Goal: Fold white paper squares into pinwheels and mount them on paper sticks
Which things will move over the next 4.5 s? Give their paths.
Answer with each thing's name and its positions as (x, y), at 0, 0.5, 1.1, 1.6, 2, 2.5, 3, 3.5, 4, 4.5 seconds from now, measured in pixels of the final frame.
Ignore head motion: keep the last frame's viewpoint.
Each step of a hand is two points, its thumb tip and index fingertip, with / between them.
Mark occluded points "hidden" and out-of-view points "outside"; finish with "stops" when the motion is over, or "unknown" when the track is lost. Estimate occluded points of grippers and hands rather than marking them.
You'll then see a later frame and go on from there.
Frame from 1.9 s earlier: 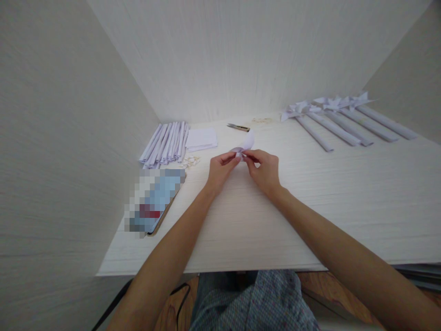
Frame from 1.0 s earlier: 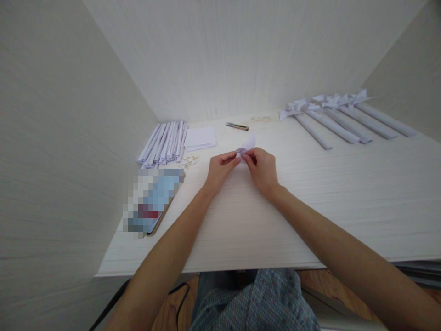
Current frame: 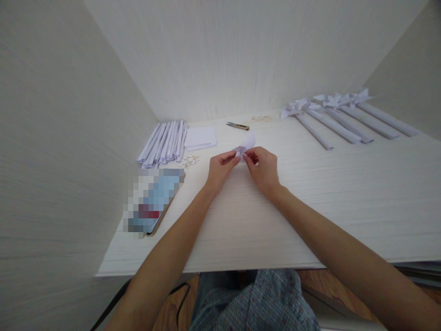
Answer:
left hand: (241, 158)/(242, 153) (242, 159)/(244, 151) (244, 160)/(246, 152) (241, 158)/(243, 153) (243, 160)/(245, 153) (241, 157)/(244, 153) (244, 160)/(246, 153) (240, 158)/(243, 150) (244, 161)/(245, 154) (236, 156)/(232, 153)

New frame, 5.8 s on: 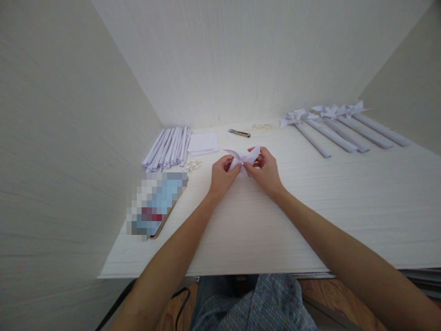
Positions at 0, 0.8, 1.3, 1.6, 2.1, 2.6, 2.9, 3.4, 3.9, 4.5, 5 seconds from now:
left hand: (241, 166)/(239, 160) (241, 165)/(233, 152) (241, 166)/(233, 152) (241, 166)/(233, 151) (247, 167)/(236, 153) (245, 167)/(235, 153) (244, 166)/(234, 151) (243, 167)/(232, 151) (244, 166)/(233, 150) (240, 163)/(231, 151) (231, 160)/(224, 150)

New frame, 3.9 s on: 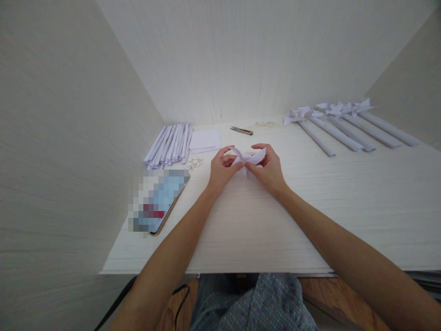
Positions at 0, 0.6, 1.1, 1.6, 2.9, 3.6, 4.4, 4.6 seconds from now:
white paper pinwheel: (245, 160) (243, 160) (237, 158) (240, 161) (246, 161) (245, 161) (250, 160) (251, 158)
left hand: (246, 163)/(235, 148) (243, 161)/(233, 149) (234, 157)/(227, 148) (239, 160)/(231, 148) (241, 160)/(238, 153) (241, 158)/(238, 155) (247, 168)/(243, 157) (248, 165)/(243, 155)
right hand: (245, 164)/(252, 149) (245, 162)/(254, 148) (252, 156)/(256, 149) (244, 164)/(247, 157) (244, 165)/(248, 158) (243, 167)/(246, 159) (247, 163)/(248, 159) (247, 162)/(250, 156)

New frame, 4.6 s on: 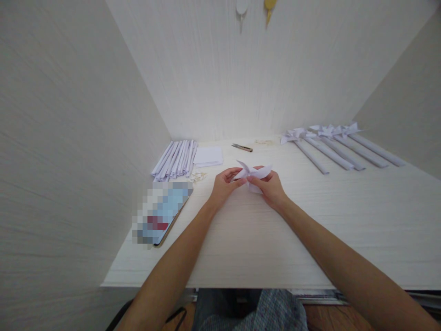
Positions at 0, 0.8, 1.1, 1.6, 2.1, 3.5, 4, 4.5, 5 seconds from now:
white paper pinwheel: (251, 175) (247, 179) (246, 179) (252, 175) (252, 175) (253, 173) (252, 172) (264, 166) (261, 164)
rolled white paper stick: hidden hidden hidden hidden hidden hidden (177, 135) (234, 193) (232, 204)
left hand: (248, 181)/(243, 171) (249, 179)/(237, 163) (249, 181)/(237, 164) (225, 167)/(223, 169) (217, 150)/(218, 155) (180, 155)/(177, 154) (180, 138)/(179, 135) (236, 174)/(240, 174) (240, 178)/(239, 180)
right hand: (247, 178)/(250, 173) (247, 181)/(243, 177) (248, 181)/(243, 177) (251, 176)/(249, 172) (252, 175)/(249, 173) (252, 173)/(248, 171) (252, 173)/(249, 171) (257, 167)/(257, 165) (259, 166)/(262, 163)

